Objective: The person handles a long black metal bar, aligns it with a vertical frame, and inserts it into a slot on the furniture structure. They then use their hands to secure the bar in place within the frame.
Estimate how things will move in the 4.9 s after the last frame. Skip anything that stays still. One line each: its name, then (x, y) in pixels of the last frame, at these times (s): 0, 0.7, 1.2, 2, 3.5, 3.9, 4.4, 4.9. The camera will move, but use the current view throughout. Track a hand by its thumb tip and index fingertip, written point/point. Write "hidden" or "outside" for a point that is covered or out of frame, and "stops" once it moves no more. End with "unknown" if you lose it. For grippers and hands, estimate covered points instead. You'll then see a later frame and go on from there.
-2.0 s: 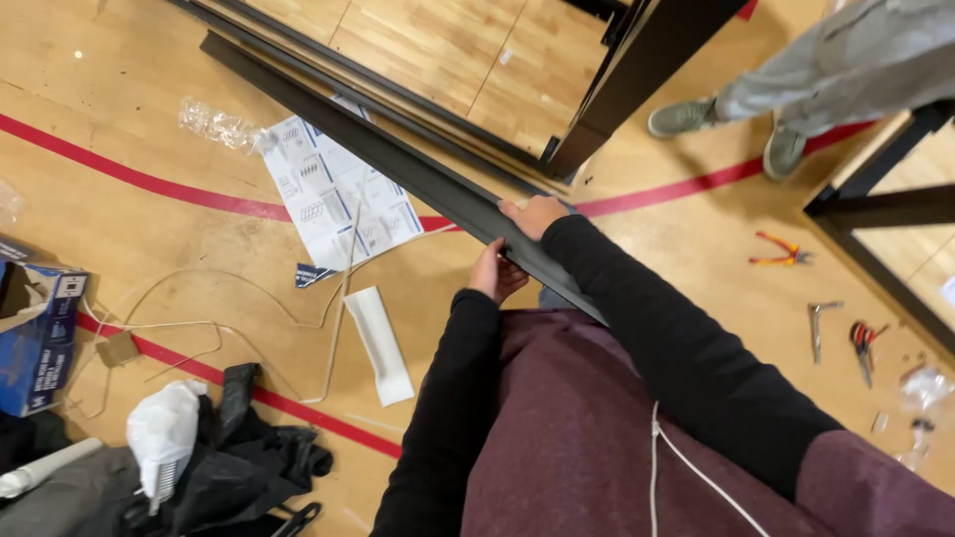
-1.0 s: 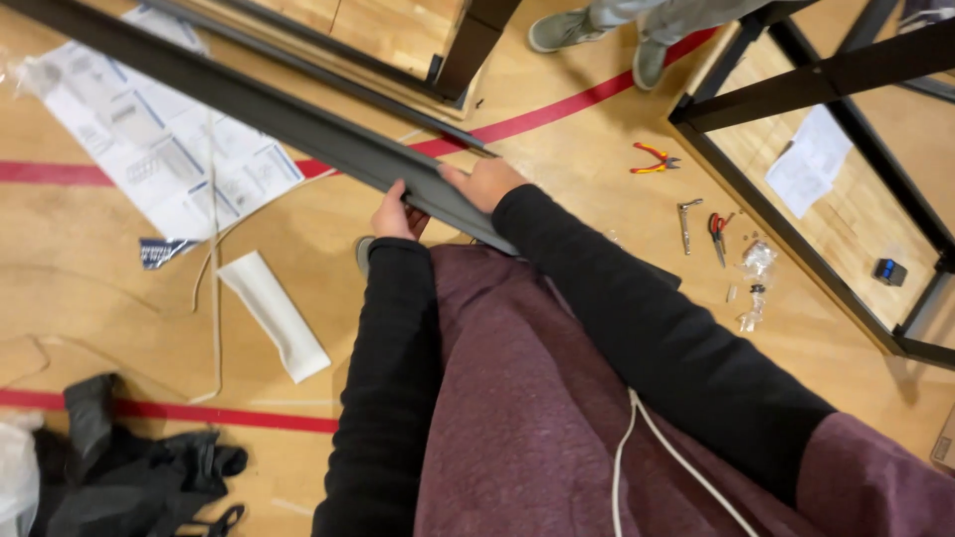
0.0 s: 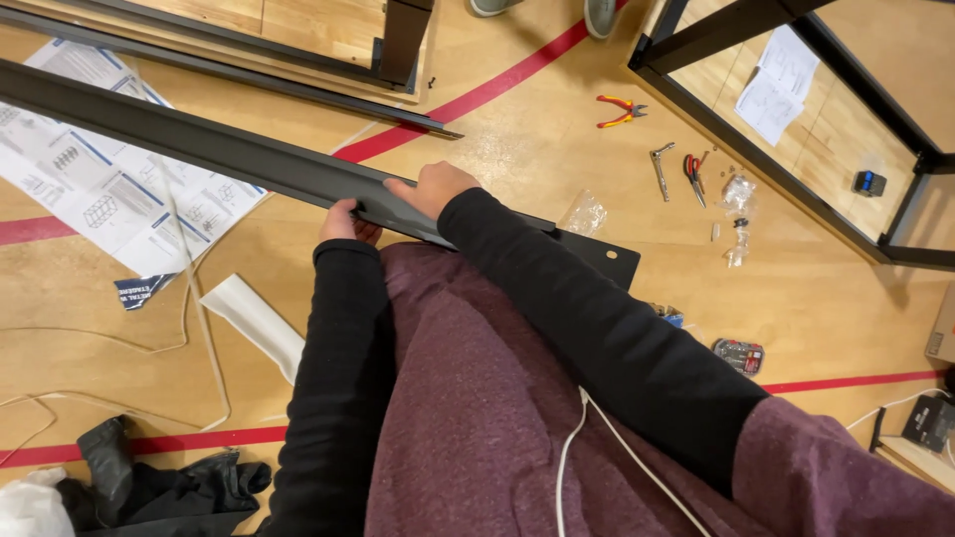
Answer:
long black metal bar: (298, 173) (293, 178) (297, 177) (291, 170) (295, 170) (301, 166) (295, 166) (322, 156)
left hand: (355, 199)/(359, 214) (359, 208)/(355, 220) (359, 207)/(357, 218) (359, 206)/(356, 215) (370, 199)/(365, 214) (369, 195)/(361, 210) (366, 198)/(354, 213) (402, 193)/(403, 201)
right hand: (382, 178)/(427, 200) (385, 184)/(430, 211) (386, 184)/(431, 206) (383, 182)/(432, 199) (399, 188)/(431, 193) (398, 186)/(427, 183) (399, 186)/(423, 198) (448, 175)/(465, 167)

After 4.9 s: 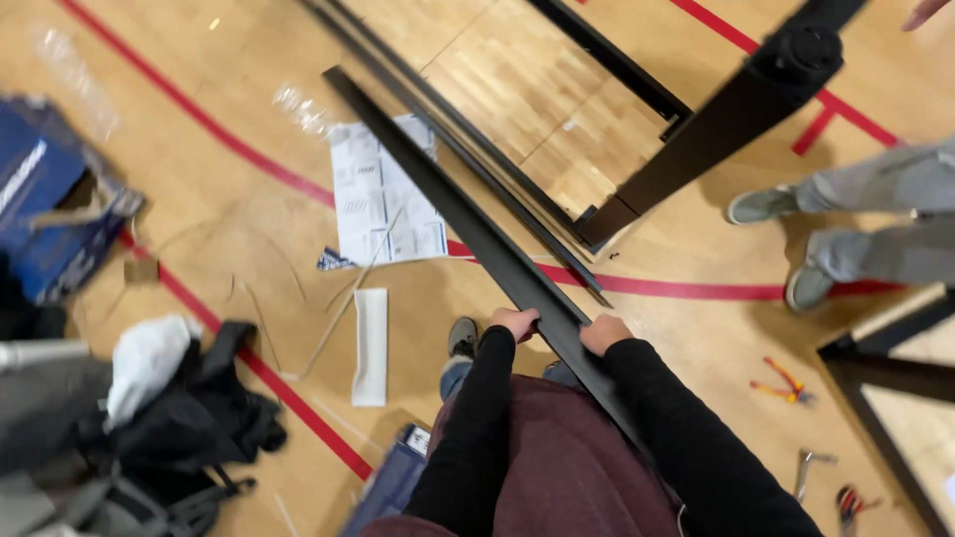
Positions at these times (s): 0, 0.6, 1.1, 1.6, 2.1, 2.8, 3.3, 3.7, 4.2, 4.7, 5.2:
long black metal bar: (504, 261) (563, 348) (600, 427) (689, 506) outside outside outside outside outside outside outside
left hand: (537, 319)/(535, 324) (611, 410)/(591, 406) (642, 486)/(633, 495) outside outside outside outside outside outside outside outside
right hand: (580, 330)/(597, 333) (647, 427)/(662, 429) (698, 517)/(710, 509) outside outside outside outside outside outside outside outside

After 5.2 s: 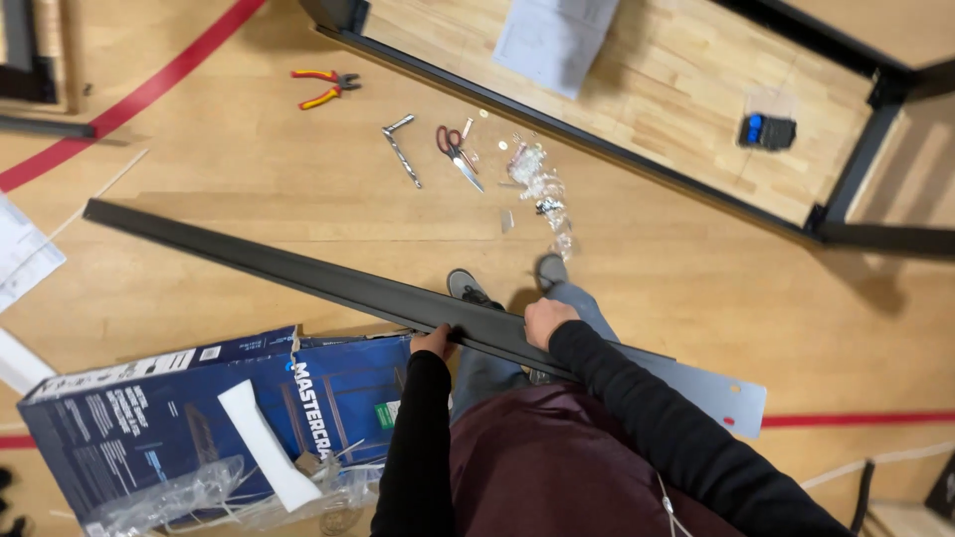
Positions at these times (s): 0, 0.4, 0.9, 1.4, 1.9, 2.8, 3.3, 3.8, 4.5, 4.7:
long black metal bar: (425, 310) (474, 313) (566, 310) (534, 311) (490, 289) (494, 250) stops
left hand: (454, 327)/(442, 336) (495, 328)/(488, 336) (607, 330)/(606, 336) (590, 328)/(586, 341) (559, 311)/(556, 312) (566, 258)/(564, 260) (537, 260)/(537, 265) (538, 262)/(538, 270) (533, 252)/(534, 251) (533, 254)/(530, 252)
right hand: (528, 328)/(538, 327) (581, 330)/(590, 323) (686, 325)/(695, 311) (634, 324)/(652, 317) (645, 313)/(648, 312) (537, 214)/(535, 210) (551, 208)/(545, 211) (538, 208)/(535, 204) (536, 237)/(532, 230) (533, 226)/(531, 224)

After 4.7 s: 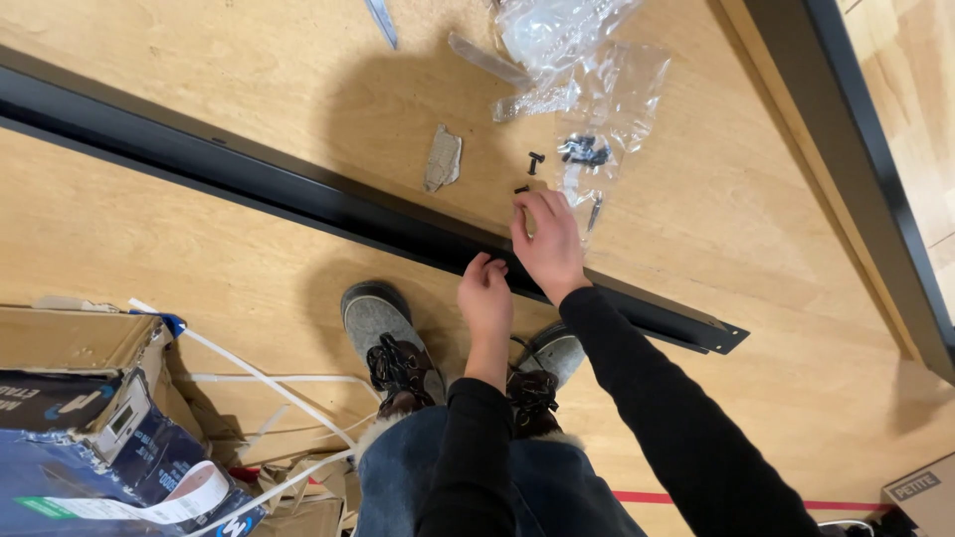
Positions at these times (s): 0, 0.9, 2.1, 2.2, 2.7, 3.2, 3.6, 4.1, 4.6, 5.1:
long black metal bar: (403, 228) (337, 239) hidden hidden hidden hidden hidden hidden hidden hidden
left hand: (491, 271)/(487, 256) (381, 327)/(382, 333) outside outside unknown
right hand: (518, 211)/(516, 205) (506, 282)/(513, 281) unknown

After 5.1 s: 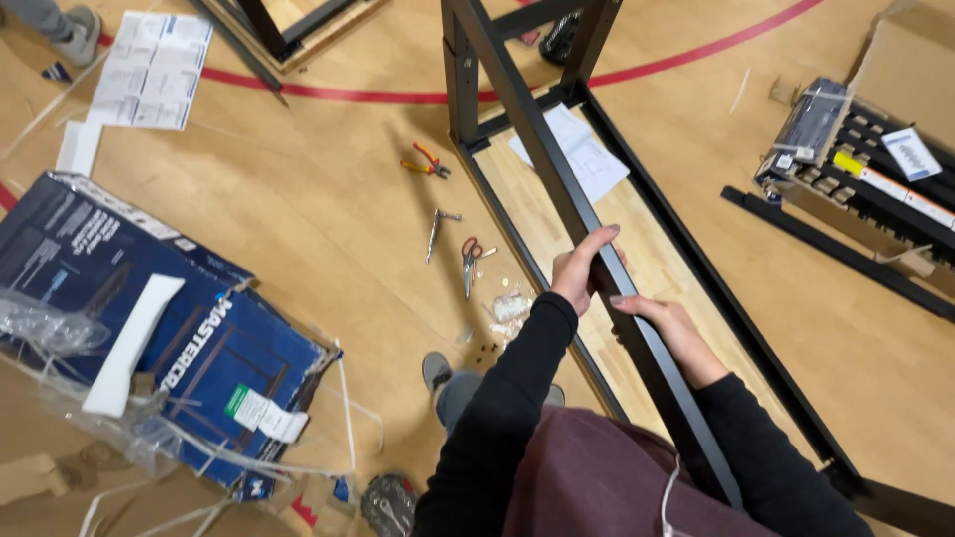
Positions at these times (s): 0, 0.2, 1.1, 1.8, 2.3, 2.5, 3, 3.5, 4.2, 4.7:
long black metal bar: (592, 242) (602, 250) (618, 245) (613, 233) (613, 237) (611, 234) (623, 265) (614, 254) (591, 273) (521, 294)
left hand: (622, 226)/(616, 247) (630, 235)/(621, 251) (648, 225)/(632, 245) (643, 215)/(624, 237) (643, 220)/(625, 240) (646, 221)/(628, 243) (650, 232)/(628, 250) (641, 239)/(630, 262) (605, 252)/(605, 275) (475, 302)/(487, 318)
right hand: (612, 296)/(615, 312) (621, 302)/(627, 318) (636, 287)/(635, 310) (635, 276)/(634, 298) (634, 281)/(634, 303) (636, 289)/(634, 308) (673, 391)/(678, 392) (638, 320)/(639, 334) (611, 339)/(621, 346) (568, 356)/(581, 357)

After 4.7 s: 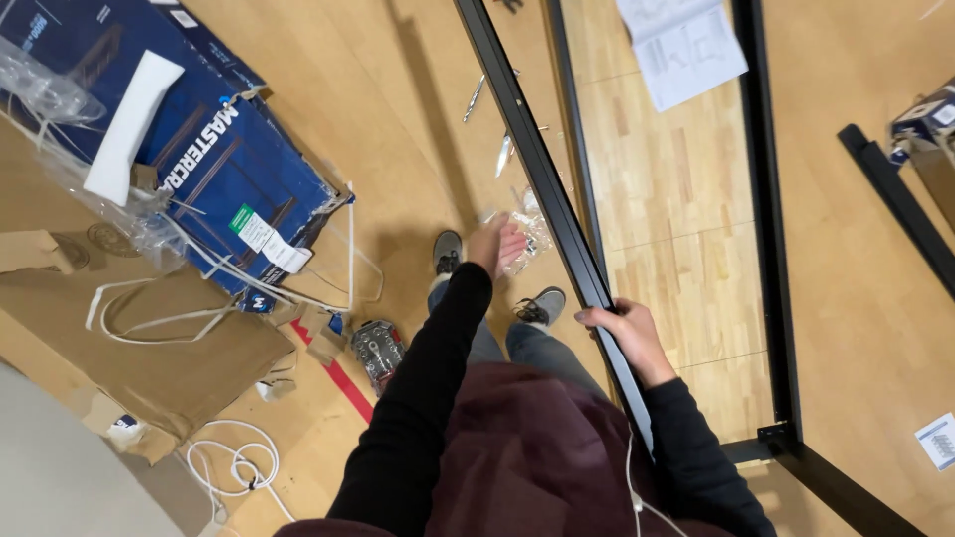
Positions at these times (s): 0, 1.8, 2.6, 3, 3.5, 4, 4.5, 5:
long black metal bar: (564, 224) (520, 219) (540, 168) (647, 221) (681, 20) outside (754, 9) outside
left hand: (506, 209)/(514, 226) (489, 236)/(493, 246) (554, 113)/(528, 144) (701, 130)/(616, 144) outside outside outside outside
right hand: (594, 314)/(606, 315) (554, 290)/(540, 300) (565, 211)/(551, 227) (652, 247)/(622, 257) (696, 73)/(650, 120) (718, 77)/(658, 119) (780, 186)/(722, 215) (801, 86)/(729, 111)

